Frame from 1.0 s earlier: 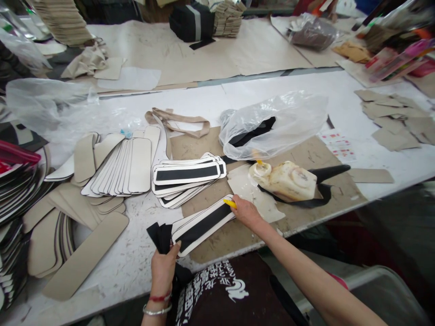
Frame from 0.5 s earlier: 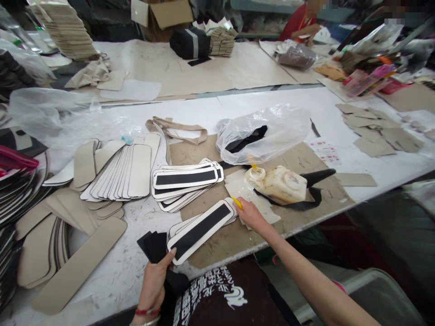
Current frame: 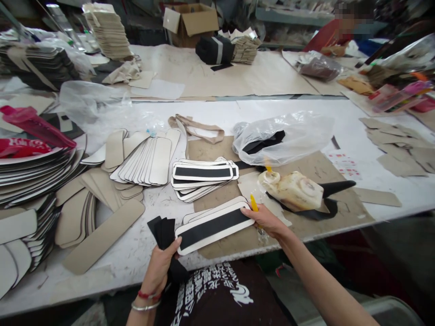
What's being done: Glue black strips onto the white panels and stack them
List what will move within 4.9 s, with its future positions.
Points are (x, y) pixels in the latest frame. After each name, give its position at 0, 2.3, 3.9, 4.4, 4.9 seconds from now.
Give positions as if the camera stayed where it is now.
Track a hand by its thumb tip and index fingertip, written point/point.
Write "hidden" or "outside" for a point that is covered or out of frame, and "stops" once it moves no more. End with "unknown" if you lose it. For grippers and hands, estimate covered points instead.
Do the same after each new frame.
yellow glue brush: (256, 210) (266, 219) (297, 171) (277, 169) hidden
bunch of black strips: (164, 236) (176, 232) hidden hidden (180, 225)
white panel with black strip: (214, 226) (222, 228) (193, 159) stops
left hand: (182, 239)/(180, 242) (190, 229)/(191, 228) unknown
right hand: (243, 209)/(244, 215) (255, 209)/(252, 215) (292, 167)/(289, 170) (273, 170)/(272, 172) unknown

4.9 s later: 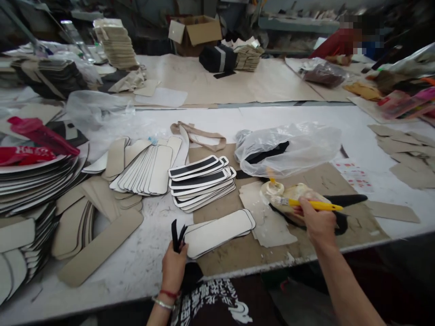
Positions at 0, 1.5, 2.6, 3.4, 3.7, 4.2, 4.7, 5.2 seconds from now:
yellow glue brush: hidden (252, 236) (226, 245) (199, 237) (198, 237) (198, 236) (205, 235) (246, 218)
bunch of black strips: (178, 239) (168, 245) (186, 253) (170, 247) (174, 244) (178, 238) stops
left hand: (187, 245)/(183, 243) (179, 248)/(182, 251) (204, 261)/(208, 266) (182, 249)/(184, 253) (186, 248)/(185, 249) (189, 245)/(185, 248) stops

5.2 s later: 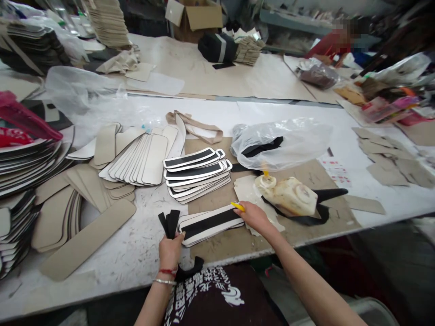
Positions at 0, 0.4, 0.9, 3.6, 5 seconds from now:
yellow glue brush: (240, 208) (238, 207) (238, 207) (240, 186) (229, 227)
bunch of black strips: (170, 226) (170, 225) (170, 226) (147, 190) (173, 230)
black strip: (211, 223) (208, 224) (207, 224) (196, 172) (196, 172)
left hand: (184, 232)/(180, 235) (186, 231)/(182, 235) (186, 231)/(182, 236) (161, 189)/(166, 197) (186, 237)/(185, 249)
right hand: (237, 210)/(240, 211) (236, 210)/(239, 209) (236, 210)/(239, 209) (230, 172)/(229, 180) (221, 224)/(221, 227)

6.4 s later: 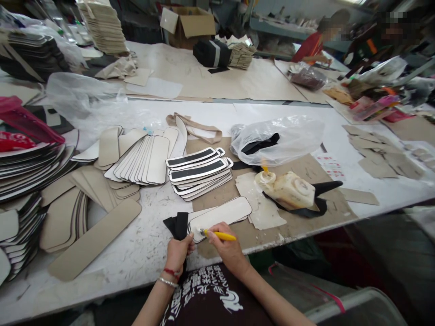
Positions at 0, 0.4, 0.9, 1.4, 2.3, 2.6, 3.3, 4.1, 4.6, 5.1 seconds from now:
yellow glue brush: (217, 235) (237, 224) (269, 216) (262, 220) (225, 228) (216, 225) (203, 220) (203, 221) (215, 220) (233, 209)
bunch of black strips: (178, 228) (178, 228) (177, 229) (179, 229) (183, 239) (166, 248) (178, 232) (180, 229) stops
black strip: hidden hidden hidden hidden (208, 222) (212, 226) (219, 231) (219, 230) (216, 228) (216, 220)
left hand: (195, 233)/(195, 243) (193, 234)/(195, 244) (195, 233)/(195, 243) (195, 233)/(195, 245) (199, 248)/(203, 250) (185, 252)/(184, 255) (193, 234)/(185, 239) (193, 231)/(185, 235) stops
right hand: (210, 232)/(209, 237) (230, 221)/(229, 224) (264, 212)/(262, 210) (253, 217)/(252, 216) (217, 208)/(218, 212) unknown

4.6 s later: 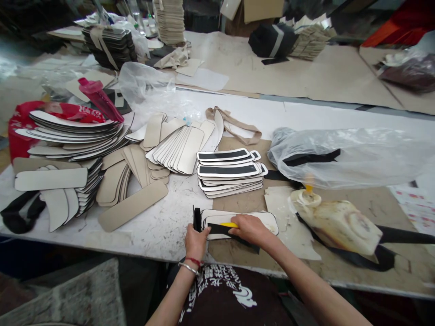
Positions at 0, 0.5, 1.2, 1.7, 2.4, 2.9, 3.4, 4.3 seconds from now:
yellow glue brush: (233, 225) (255, 221) (270, 220) (268, 217) (269, 216) (282, 221) (284, 227) (298, 243)
bunch of black strips: (197, 221) (198, 220) (197, 220) (197, 220) (198, 219) (197, 220) (198, 221) (177, 221)
white rounded panel: (241, 225) (241, 225) (241, 225) (241, 225) (241, 225) (241, 224) (242, 227) (232, 233)
black strip: (232, 234) (233, 226) (236, 225) (235, 225) (235, 225) (238, 225) (242, 227) (232, 232)
left hand: (209, 227)/(200, 227) (210, 226)/(201, 228) (211, 226)/(202, 230) (212, 226)/(203, 229) (213, 225)/(203, 230) (212, 226)/(202, 230) (209, 227)/(202, 229) (198, 228)/(194, 218)
right hand: (232, 231)/(235, 228) (256, 221)/(257, 220) (266, 220)/(269, 221) (264, 218)/(268, 218) (263, 218)/(269, 218) (275, 218)/(280, 224) (274, 224)/(283, 230) (287, 229)/(284, 239)

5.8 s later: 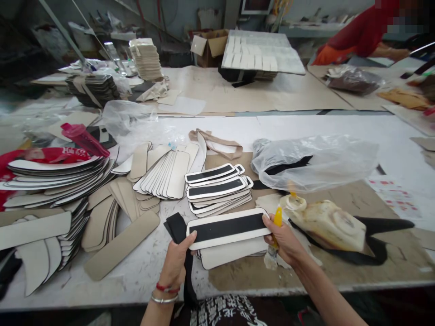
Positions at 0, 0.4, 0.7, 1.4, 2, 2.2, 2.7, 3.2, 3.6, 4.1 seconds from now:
yellow glue brush: (276, 234) (262, 211) (256, 201) (330, 218) (311, 201) (308, 196) (324, 205) (268, 248) (228, 257) (255, 251)
bunch of black strips: (178, 232) (174, 207) (182, 219) (196, 240) (188, 245) (192, 246) (189, 242) (185, 244) stops
white rounded panel: (229, 227) (220, 207) (218, 189) (214, 188) stops
black strip: (229, 227) (220, 208) (218, 189) (214, 188) stops
left hand: (198, 232)/(197, 237) (192, 206)/(191, 206) unknown
right hand: (263, 217)/(269, 224) (253, 195)/(257, 203) (254, 182)/(252, 190) (334, 209)/(313, 211) (302, 197)/(302, 200) (300, 196)/(299, 199) (321, 198)/(314, 203) (270, 243)/(264, 242) (226, 252)/(224, 253) (252, 249)/(250, 246)

